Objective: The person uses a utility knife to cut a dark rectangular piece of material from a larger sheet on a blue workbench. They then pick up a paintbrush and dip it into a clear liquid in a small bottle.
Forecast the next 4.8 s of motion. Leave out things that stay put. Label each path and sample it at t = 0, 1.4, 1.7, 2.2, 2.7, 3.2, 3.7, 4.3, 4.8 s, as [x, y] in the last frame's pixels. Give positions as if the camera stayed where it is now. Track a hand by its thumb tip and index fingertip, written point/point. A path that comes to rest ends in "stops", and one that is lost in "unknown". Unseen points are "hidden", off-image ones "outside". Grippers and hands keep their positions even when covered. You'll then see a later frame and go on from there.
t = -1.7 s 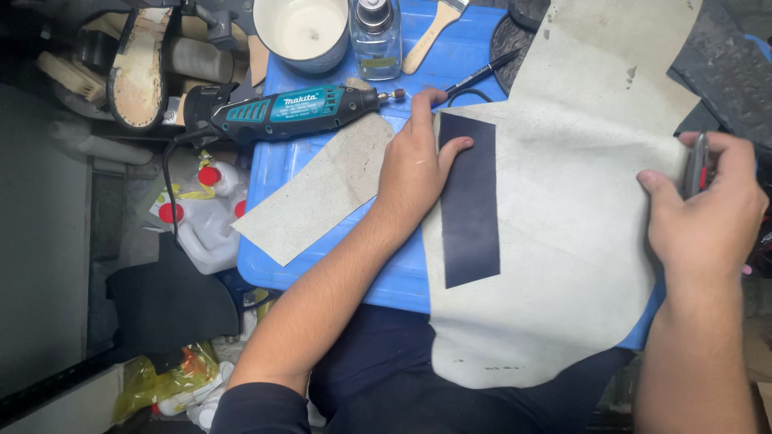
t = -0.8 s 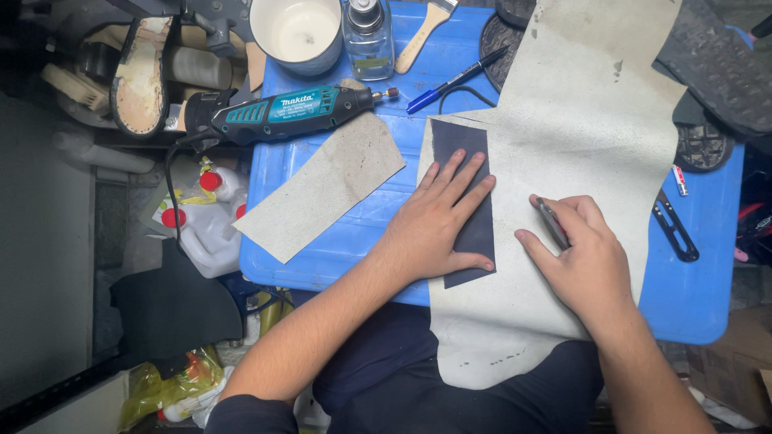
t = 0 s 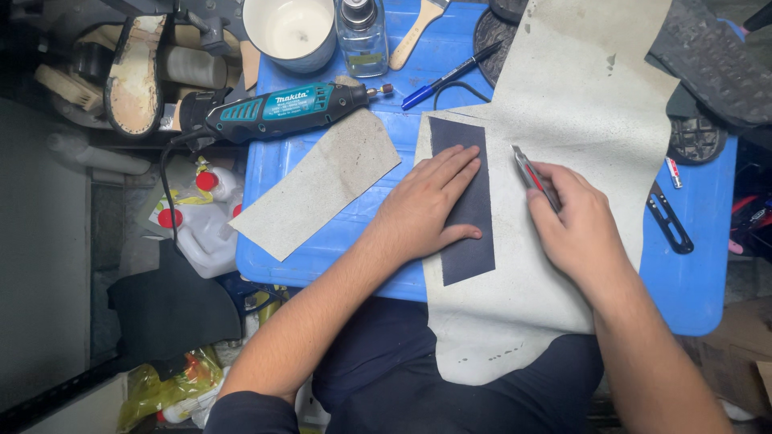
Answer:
grey and red utility knife: [537, 181] [489, 149] [492, 168] [496, 186] [497, 215] [501, 252] [513, 291] [520, 109] [503, 111]
left hand: [479, 242]/[477, 158] [463, 260]/[471, 142] [464, 260]/[470, 141] [463, 261]/[471, 142] [464, 263]/[472, 143] [463, 265]/[472, 141] [464, 265]/[474, 140] [468, 175]/[448, 101] [458, 158]/[450, 147]
right hand: [526, 193]/[535, 162] [488, 168]/[495, 148] [491, 186]/[499, 166] [494, 205]/[503, 185] [495, 237]/[509, 215] [499, 279]/[513, 254] [515, 316]/[519, 287] [500, 122]/[504, 93] [486, 115]/[485, 102]

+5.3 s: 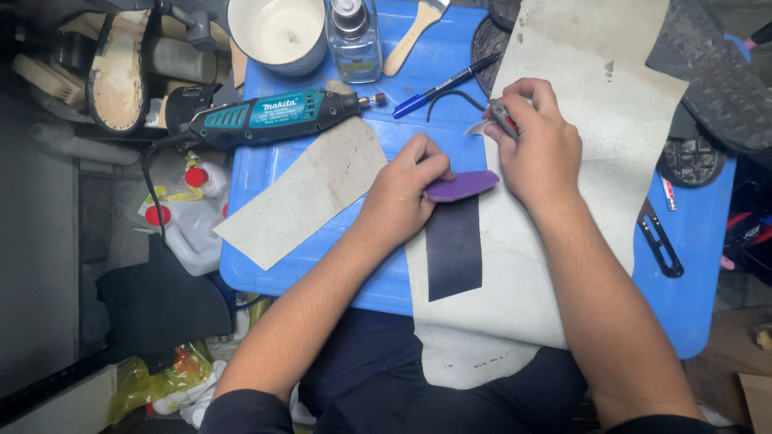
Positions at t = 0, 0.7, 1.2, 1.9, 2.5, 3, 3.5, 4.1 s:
grey and red utility knife: [503, 119] [487, 130] [560, 150] [520, 247] [511, 246] [486, 264] [486, 249] [441, 278]
large off-white leather sheet: [589, 187] [585, 184] [538, 200] [560, 186] [563, 189] [555, 191] [546, 181] [544, 185]
dark rectangular leather piece: [455, 231] [448, 250] [450, 224] [449, 217] [458, 216] [450, 198] [447, 176] [449, 176]
left hand: [437, 188]/[446, 174] [430, 219]/[431, 209] [450, 189]/[425, 157] [459, 247]/[427, 209] [462, 289]/[462, 214] [447, 267]/[453, 225] [434, 259]/[432, 234] [424, 269]/[432, 237]
right hand: [487, 130]/[496, 113] [500, 140]/[485, 116] [533, 150]/[531, 138] [494, 256]/[494, 235] [487, 264]/[487, 230] [474, 291]/[478, 254] [491, 258]/[482, 242] [457, 288]/[439, 269]

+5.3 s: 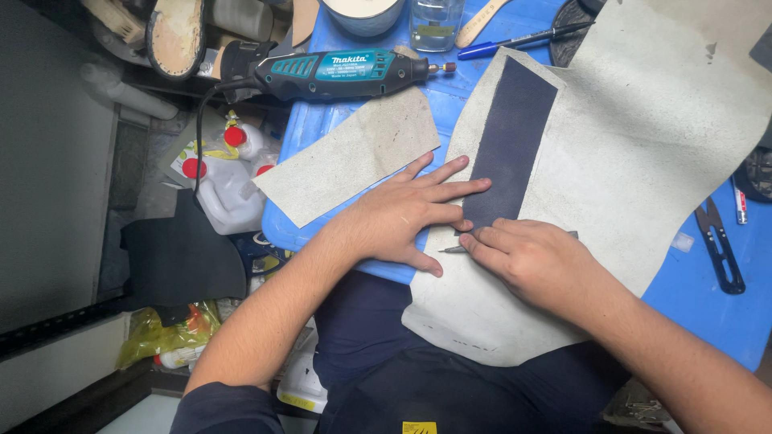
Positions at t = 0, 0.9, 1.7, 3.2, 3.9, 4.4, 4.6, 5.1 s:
grey and red utility knife: [463, 250] [547, 239] [610, 151] [511, 273] [500, 293] [549, 219] [577, 183] [559, 158]
large off-white leather sheet: [615, 169] [615, 169] [582, 183] [639, 137] stops
dark rectangular leather piece: [509, 147] [509, 147] [511, 157] [499, 153] [499, 153] [491, 163] [494, 162] [449, 196]
left hand: [427, 281]/[457, 231] [432, 276]/[463, 230] [509, 175]/[480, 90] [484, 250]/[527, 227] [467, 279]/[523, 226] [502, 205]/[457, 117] [505, 195]/[447, 87] [453, 186]/[442, 175]
right hand: [491, 258]/[468, 239] [574, 250]/[549, 229] [590, 149]/[589, 138] [505, 269]/[516, 261] [490, 283]/[501, 277] [541, 218]/[559, 199] [569, 171]/[586, 154] [556, 151]/[573, 137]

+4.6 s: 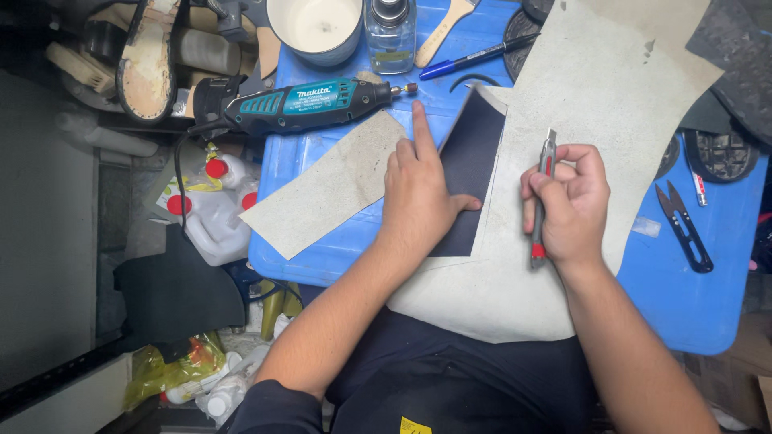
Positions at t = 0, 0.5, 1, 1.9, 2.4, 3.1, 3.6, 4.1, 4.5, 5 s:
grey and red utility knife: [544, 187] [525, 165] [527, 179] [688, 165] [452, 256] [440, 271] [570, 240] [672, 207] [718, 202] outside
large off-white leather sheet: [585, 135] [585, 135] [585, 135] [585, 135] [566, 153] [568, 165] [576, 162] [587, 176] [598, 169] [601, 295]
dark rectangular leather piece: [467, 172] [427, 209] [419, 195] [465, 130] [451, 114] [447, 108] [449, 136] stops
left hand: [479, 204]/[412, 108] [429, 200]/[418, 191] [424, 180]/[415, 177] [468, 118]/[440, 66] [444, 99]/[418, 73] [427, 86]/[398, 68] [446, 111]/[420, 70] [543, 268]/[495, 207] [564, 275]/[559, 260] [475, 416]/[461, 390]
right hand: [535, 176]/[549, 159] [522, 158]/[536, 144] [507, 171]/[505, 156] [611, 164]/[680, 149] [439, 262]/[441, 245] [443, 279]/[421, 269] [549, 237]/[547, 210] [612, 212]/[672, 178] [666, 187]/[713, 169] [717, 222]/[692, 208]

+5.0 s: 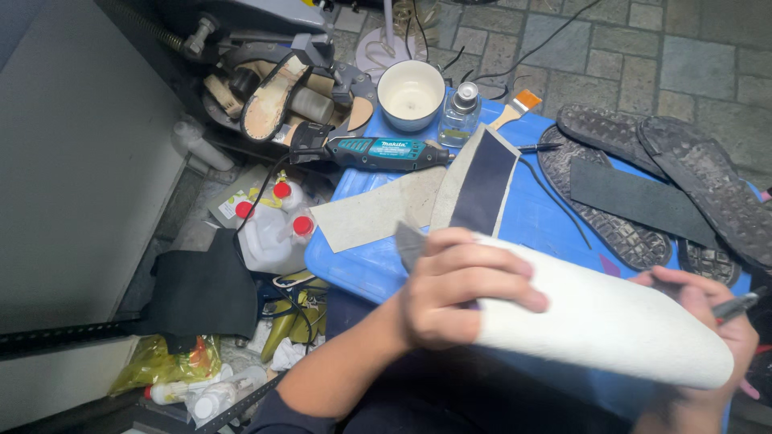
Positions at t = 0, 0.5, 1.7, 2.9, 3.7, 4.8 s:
grey and red utility knife: [730, 309] [535, 153] [635, 280] [524, 304] [524, 307] [523, 212]
large off-white leather sheet: [591, 316] [215, 290] [253, 301] stops
dark rectangular leather piece: [482, 184] [478, 197] [528, 269] [483, 264] [488, 265] [495, 257]
left hand: [502, 334]/[489, 327] [201, 267]/[173, 263] [473, 243]/[467, 226] [473, 222]/[471, 202] [480, 234]/[479, 216] [497, 304]/[491, 216]
right hand: [678, 283]/[662, 273] [506, 172]/[522, 138] [590, 283]/[608, 289] [497, 309]/[507, 286] [497, 313]/[504, 289] [523, 220]/[524, 201]

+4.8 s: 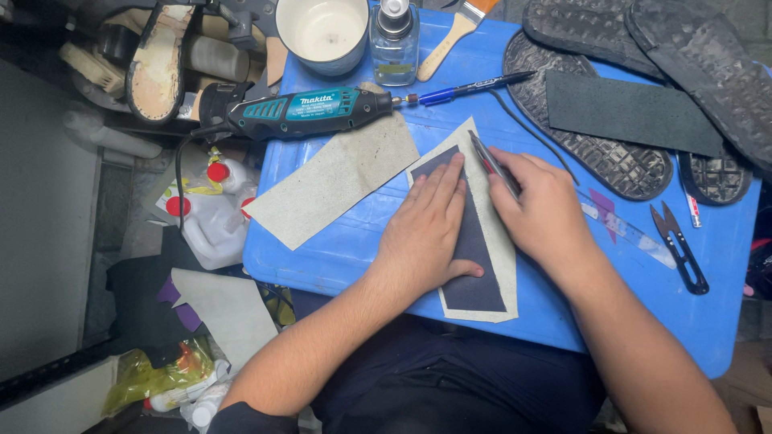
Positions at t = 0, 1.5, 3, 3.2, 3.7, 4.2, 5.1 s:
grey and red utility knife: [493, 166] [467, 154] [482, 191] [487, 206] [498, 220] [497, 223] [515, 261]
dark rectangular leather piece: [468, 234] [468, 234] [468, 234] [468, 234] [468, 234] [474, 225] [460, 215]
left hand: [480, 278]/[457, 177] [473, 277]/[453, 153] [474, 277]/[455, 151] [474, 277]/[455, 150] [479, 268]/[459, 139] [482, 263]/[470, 185] [493, 263]/[488, 227]
right hand: [495, 177]/[493, 151] [470, 168]/[471, 144] [486, 213]/[488, 188] [491, 232]/[494, 206] [502, 244]/[501, 215] [501, 249]/[503, 219] [519, 286]/[519, 256]

